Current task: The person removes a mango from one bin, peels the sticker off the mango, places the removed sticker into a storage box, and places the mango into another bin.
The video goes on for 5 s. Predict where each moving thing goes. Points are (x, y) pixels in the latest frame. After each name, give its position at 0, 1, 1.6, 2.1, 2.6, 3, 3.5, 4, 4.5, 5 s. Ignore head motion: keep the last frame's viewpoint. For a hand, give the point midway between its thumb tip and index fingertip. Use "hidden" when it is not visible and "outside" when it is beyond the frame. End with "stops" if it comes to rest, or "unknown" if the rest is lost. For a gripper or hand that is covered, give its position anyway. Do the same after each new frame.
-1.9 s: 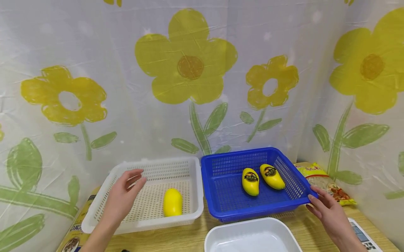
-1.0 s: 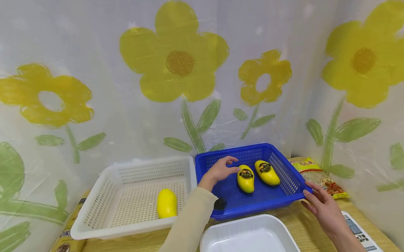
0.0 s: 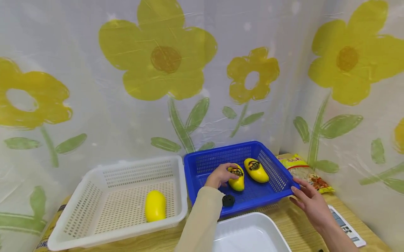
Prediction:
yellow mango: (236, 177) (238, 174) (239, 162) (230, 175) (199, 219) (170, 246) outside outside outside outside
round black and gold sticker: (236, 172) (239, 168) (239, 157) (231, 170) (197, 216) (167, 251) outside outside stops
left hand: (233, 171) (235, 169) (235, 157) (225, 171) (191, 215) (162, 246) outside outside stops
right hand: (285, 180) (286, 180) (286, 182) (286, 182) (286, 182) (286, 182) (286, 182) (286, 181) (290, 175) (228, 201)

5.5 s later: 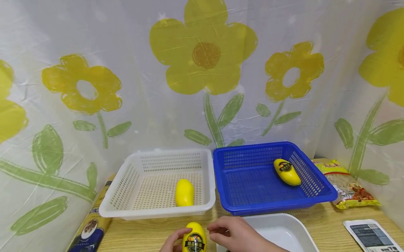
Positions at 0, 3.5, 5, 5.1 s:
yellow mango: (194, 241) (186, 240) hidden hidden
round black and gold sticker: (194, 243) (186, 242) (190, 246) (195, 243)
right hand: (204, 231) (189, 238) (194, 237) (200, 235)

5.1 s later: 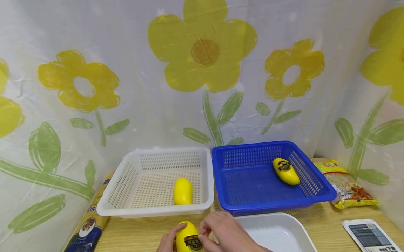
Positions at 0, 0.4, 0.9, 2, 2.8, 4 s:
round black and gold sticker: (193, 243) (234, 240) (251, 240) (249, 247) stops
right hand: (198, 234) (234, 229) (250, 231) (246, 243) (247, 245) (248, 250)

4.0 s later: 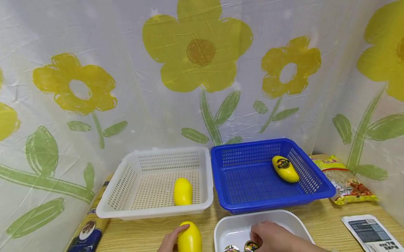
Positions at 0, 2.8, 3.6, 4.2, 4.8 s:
yellow mango: (189, 240) hidden (188, 240) (188, 240) (181, 241)
right hand: (249, 248) (231, 238) (192, 229) (180, 238) (171, 247)

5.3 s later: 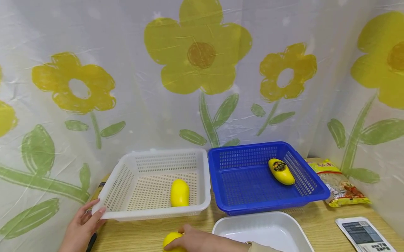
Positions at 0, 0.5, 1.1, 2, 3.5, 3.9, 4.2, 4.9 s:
yellow mango: hidden hidden (194, 226) (186, 179) (181, 185) (185, 184) stops

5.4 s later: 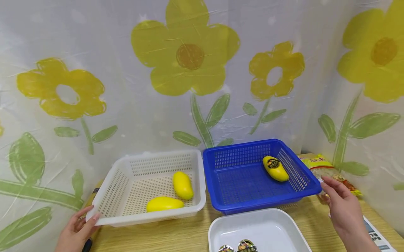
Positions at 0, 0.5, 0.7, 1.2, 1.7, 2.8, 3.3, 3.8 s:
left hand: (96, 206) (96, 205) (95, 205) (102, 172) (190, 139) (251, 150) (261, 154) (267, 160)

